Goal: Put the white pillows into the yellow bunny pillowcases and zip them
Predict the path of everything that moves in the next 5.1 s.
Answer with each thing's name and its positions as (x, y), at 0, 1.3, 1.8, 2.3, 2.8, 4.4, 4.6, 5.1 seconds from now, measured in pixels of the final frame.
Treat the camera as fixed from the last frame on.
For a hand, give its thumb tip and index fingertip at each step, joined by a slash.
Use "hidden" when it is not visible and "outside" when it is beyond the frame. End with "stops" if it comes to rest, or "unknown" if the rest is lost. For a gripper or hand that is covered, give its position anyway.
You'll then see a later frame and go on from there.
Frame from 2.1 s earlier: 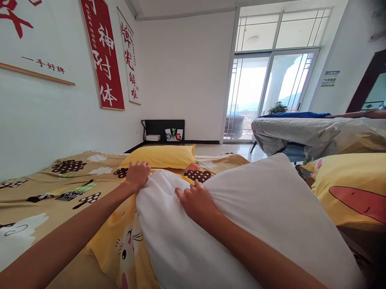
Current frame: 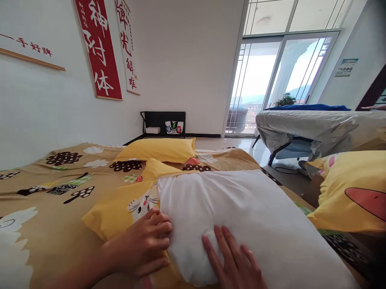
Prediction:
white pillow: (247, 225) (237, 220) (225, 212) (219, 211) (219, 210) (243, 207) (228, 194) (222, 190)
yellow bunny pillowcase: (133, 205) (138, 218) (136, 213) (134, 214) (142, 217) (134, 186) (129, 178) (124, 171)
left hand: (167, 260)/(162, 251) (152, 258)/(155, 269) (169, 264)/(166, 282) (161, 254)/(164, 260) (184, 276)/(184, 283) (125, 204)/(124, 201) (125, 202)/(128, 200) (171, 174)/(171, 160)
right hand: (222, 255)/(203, 232) (180, 240)/(185, 245) (168, 226)/(169, 227) (201, 230)/(173, 220) (190, 223)/(182, 221) unknown

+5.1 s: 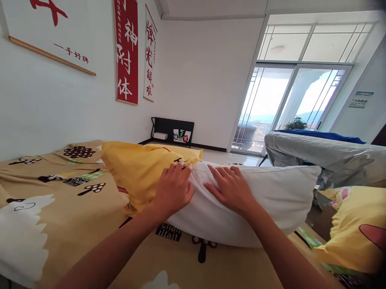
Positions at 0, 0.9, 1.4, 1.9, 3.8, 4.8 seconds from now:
white pillow: (235, 205) (236, 199) (235, 199) (230, 203) (229, 237) (234, 235)
yellow bunny pillowcase: (142, 173) (152, 169) (166, 165) (170, 172) (245, 184) (237, 178)
left hand: (187, 183)/(188, 170) (208, 157)/(208, 156) (213, 182)/(215, 178) (158, 148)/(154, 150) (175, 234)/(179, 227) (191, 171)/(184, 178)
right hand: (207, 184)/(209, 168) (208, 187)/(197, 184) (215, 184)/(209, 182) (217, 189)/(212, 189) (222, 254)/(213, 241) (327, 222)/(312, 213)

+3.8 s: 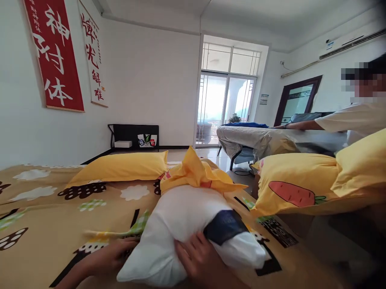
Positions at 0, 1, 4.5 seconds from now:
white pillow: (190, 229) (193, 225) (207, 214)
left hand: (136, 251)/(142, 241) (148, 176)/(142, 185) (197, 180)/(197, 187)
right hand: (181, 250)/(174, 241) (251, 188)/(243, 184) (197, 212)/(194, 201)

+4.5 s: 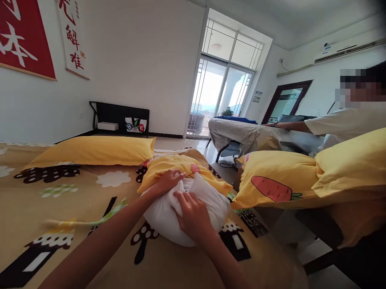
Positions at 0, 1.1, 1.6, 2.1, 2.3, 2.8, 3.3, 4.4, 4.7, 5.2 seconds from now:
white pillow: (187, 207) (181, 208) (182, 208) (179, 199) (175, 212) (186, 201) (187, 198) (209, 189) (214, 191) (228, 194)
yellow bunny pillowcase: (181, 170) hidden hidden (180, 167) (178, 172) (171, 167) (174, 164) (169, 160) (175, 157) (179, 152)
right hand: (177, 205)/(175, 193) (182, 222)/(166, 198) (190, 222)/(174, 190) (182, 182)/(175, 176) (175, 193)/(166, 186) (192, 178)/(188, 180) (193, 175)/(191, 175) (171, 194)/(173, 173) (175, 195)/(181, 168) (175, 201)/(171, 186)

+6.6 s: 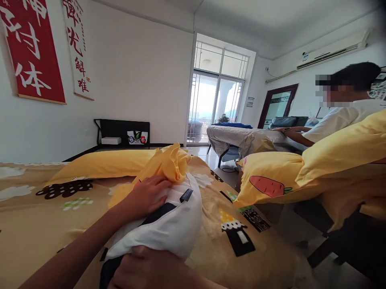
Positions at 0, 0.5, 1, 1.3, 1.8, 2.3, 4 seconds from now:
white pillow: (160, 225) (190, 224) (194, 223) (170, 228) (161, 230) (157, 237) (142, 200)
yellow bunny pillowcase: (160, 169) (167, 185) (176, 180) (175, 172) (158, 178) (164, 174) (94, 183)
left hand: (165, 193)/(172, 186) (188, 185)/(184, 173) (169, 165)/(168, 173) (181, 191)/(191, 183) (141, 172)/(141, 170) (154, 193)/(154, 191) (129, 203)/(127, 212)
right hand: (115, 288)/(120, 286) (191, 259)/(182, 244) (217, 257)/(228, 230) (175, 278)/(169, 260) (160, 277)/(152, 266) (158, 276)/(149, 261) (121, 189)/(119, 184)

